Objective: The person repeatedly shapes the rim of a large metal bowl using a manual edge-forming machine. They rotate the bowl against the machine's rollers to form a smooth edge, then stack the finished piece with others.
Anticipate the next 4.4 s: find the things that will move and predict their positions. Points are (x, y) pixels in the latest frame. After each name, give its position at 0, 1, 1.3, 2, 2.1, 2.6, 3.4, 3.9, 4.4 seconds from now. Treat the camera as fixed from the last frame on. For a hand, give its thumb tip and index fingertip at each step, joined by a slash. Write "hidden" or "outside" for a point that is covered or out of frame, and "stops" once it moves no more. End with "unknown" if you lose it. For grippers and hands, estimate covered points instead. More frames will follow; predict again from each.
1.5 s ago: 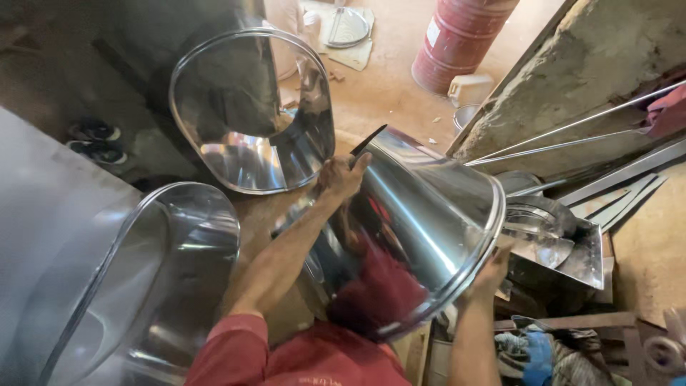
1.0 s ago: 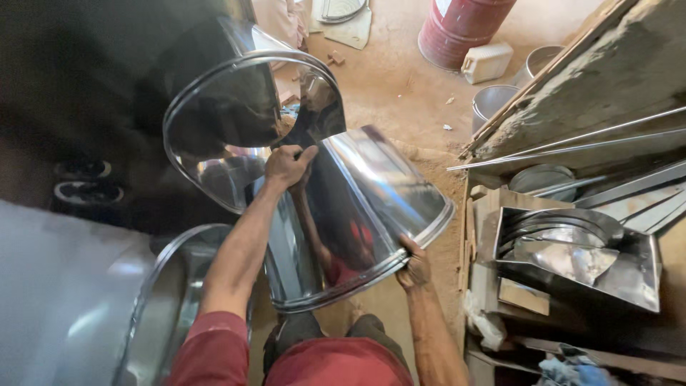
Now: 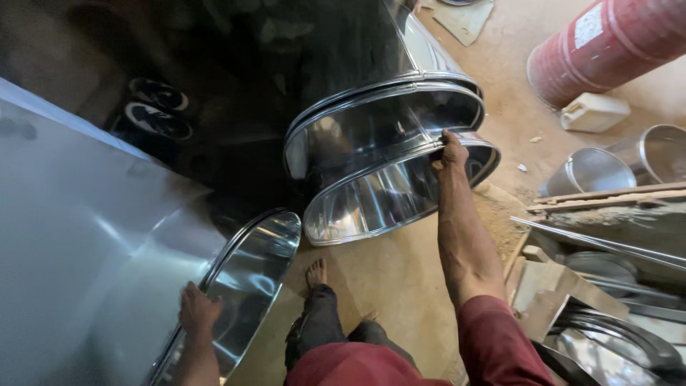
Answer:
shiny oval steel bowl shell: (391, 177) (404, 179) (371, 196) stops
shiny oval steel bowl shell: (241, 295) (203, 338) (206, 347) (220, 381) (219, 376) (214, 375) outside outside outside
shiny oval steel bowl shell: (209, 289) (185, 319) (192, 333) (218, 359) (215, 355) (211, 347) (136, 336) (113, 360) (112, 358)
left hand: (221, 293)/(187, 278) outside outside outside outside outside outside outside outside
right hand: (443, 122)/(446, 126) (467, 125)/(455, 122) (299, 294)/(291, 297) (292, 373)/(278, 382) (294, 377)/outside outside outside outside outside

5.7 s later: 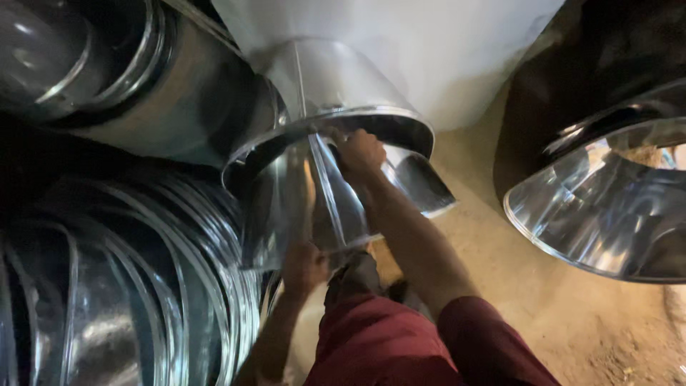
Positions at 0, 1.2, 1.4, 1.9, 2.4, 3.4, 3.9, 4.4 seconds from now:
shiny oval steel bowl shell: (327, 198) (399, 321) (437, 342) outside outside outside outside outside
left hand: (324, 255)/(316, 256) (373, 267)/(367, 236) (454, 296)/(434, 269) outside outside outside outside outside
right hand: (330, 134)/(347, 152) (473, 374)/(459, 365) outside outside outside unknown

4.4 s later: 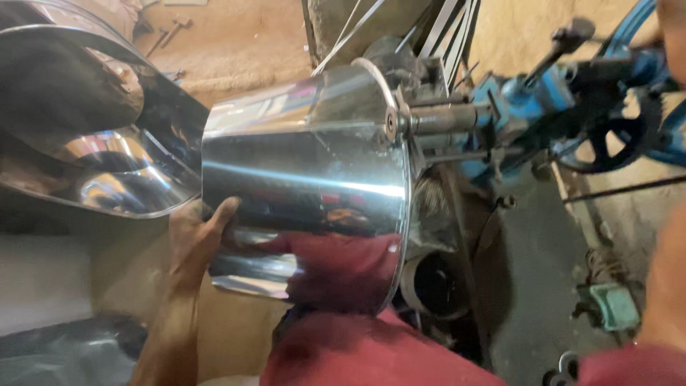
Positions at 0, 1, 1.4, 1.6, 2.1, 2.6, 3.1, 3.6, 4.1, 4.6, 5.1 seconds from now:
shiny oval steel bowl shell: (305, 188) (306, 185) (301, 188) (303, 183) (302, 189) (289, 183) (273, 181) (295, 204) (294, 195) (305, 205) (300, 243)
dark metal crank handle: (577, 34) (570, 47) (568, 53) (573, 46) (573, 33) hidden hidden (558, 32) (558, 32) hidden hidden
left hand: (234, 199)/(229, 216) (232, 204)/(228, 214) (234, 209)/(229, 217) (234, 208)/(229, 217) (244, 292)/(244, 288) (238, 291)/(236, 288) (253, 266)/(250, 262) (231, 312)/(225, 307) (230, 299)/(226, 296) (238, 273)/(243, 270) (253, 364)/(243, 350)

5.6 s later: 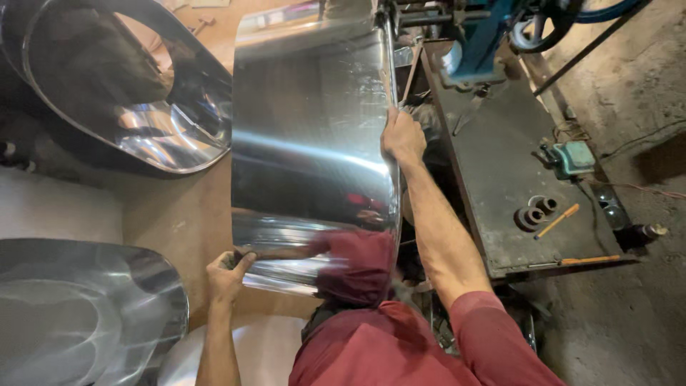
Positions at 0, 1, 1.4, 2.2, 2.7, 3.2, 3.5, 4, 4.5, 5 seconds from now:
shiny oval steel bowl shell: (314, 155) (319, 106) (318, 92) (311, 80) (312, 94) (320, 100) (320, 107) (326, 115) (320, 121) (320, 146)
left hand: (252, 255)/(248, 257) (260, 158)/(255, 166) (259, 126)/(252, 135) (264, 169)/(260, 164) (267, 189)/(253, 185) (274, 179)/(270, 174) (270, 162)/(261, 161) (274, 131)/(268, 143) (266, 133)/(262, 148) (248, 184)/(254, 194)
right hand: (390, 106)/(394, 123) (392, 83)/(397, 100) (391, 67)/(396, 84) (386, 71)/(388, 87) (387, 75)/(387, 90) (392, 76)/(391, 94) (394, 103)/(390, 116) (400, 58)/(404, 79) (393, 79)/(398, 90) (393, 111)/(396, 118)

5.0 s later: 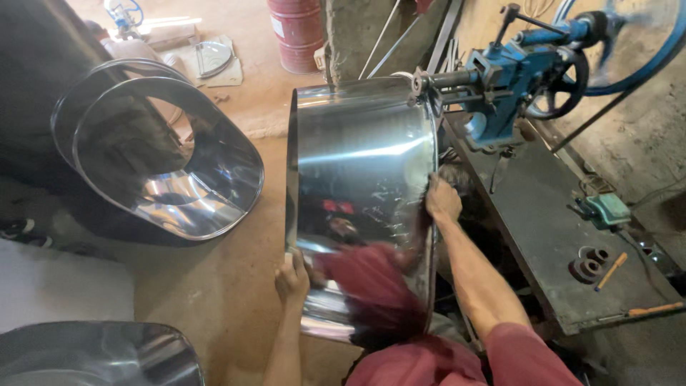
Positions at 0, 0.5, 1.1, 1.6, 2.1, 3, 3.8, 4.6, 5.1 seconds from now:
shiny oval steel bowl shell: (364, 209) (371, 217) (383, 197) (370, 174) (364, 156) (372, 180) (365, 178) (354, 176) (355, 172)
dark metal crank handle: (511, 13) (511, 13) (511, 13) (511, 13) (511, 13) (526, 17) (524, 19) (510, 5) (517, 28)
left hand: (297, 250)/(298, 259) (303, 267)/(309, 278) (316, 226)/(318, 237) (312, 209)/(317, 222) (310, 201)/(315, 214) (315, 254)/(302, 241) (313, 260)/(304, 254) (317, 236)/(311, 231) (317, 211)/(304, 220)
right hand: (432, 174)/(431, 180) (448, 179)/(451, 194) (463, 173)/(463, 186) (453, 152)/(451, 165) (444, 152)/(443, 162) (545, 25)/(559, 32) (550, 30)/(566, 39) (538, 28)/(518, 34) (445, 39)/(465, 21)

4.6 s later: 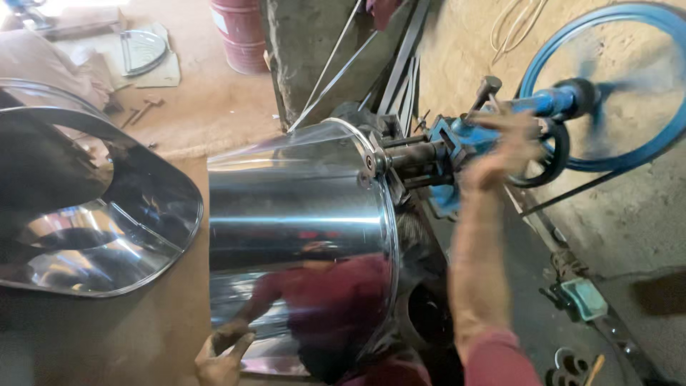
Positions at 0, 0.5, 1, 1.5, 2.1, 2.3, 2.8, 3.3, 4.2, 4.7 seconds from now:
shiny oval steel bowl shell: (300, 247) (300, 247) (308, 300) (307, 326) (318, 304) (318, 289) (309, 254) (308, 237) (307, 246) (306, 257)
left hand: (251, 335)/(244, 328) (250, 308)/(233, 319) (252, 295)/(229, 269) (246, 313)/(218, 279) (253, 314)/(229, 284) (255, 313)/(230, 281) (253, 273)/(222, 241) (253, 258)/(223, 227) (243, 345)/(227, 315) (250, 350)/(244, 342)
right hand: (522, 116)/(495, 110) (406, 85)/(429, 65) (384, 237)/(401, 209) (390, 281)/(398, 253) (405, 271)/(408, 246) (402, 257)/(405, 234) (391, 233)/(394, 212) (386, 219)/(390, 197) (386, 233)/(391, 212) (392, 232)/(395, 212)

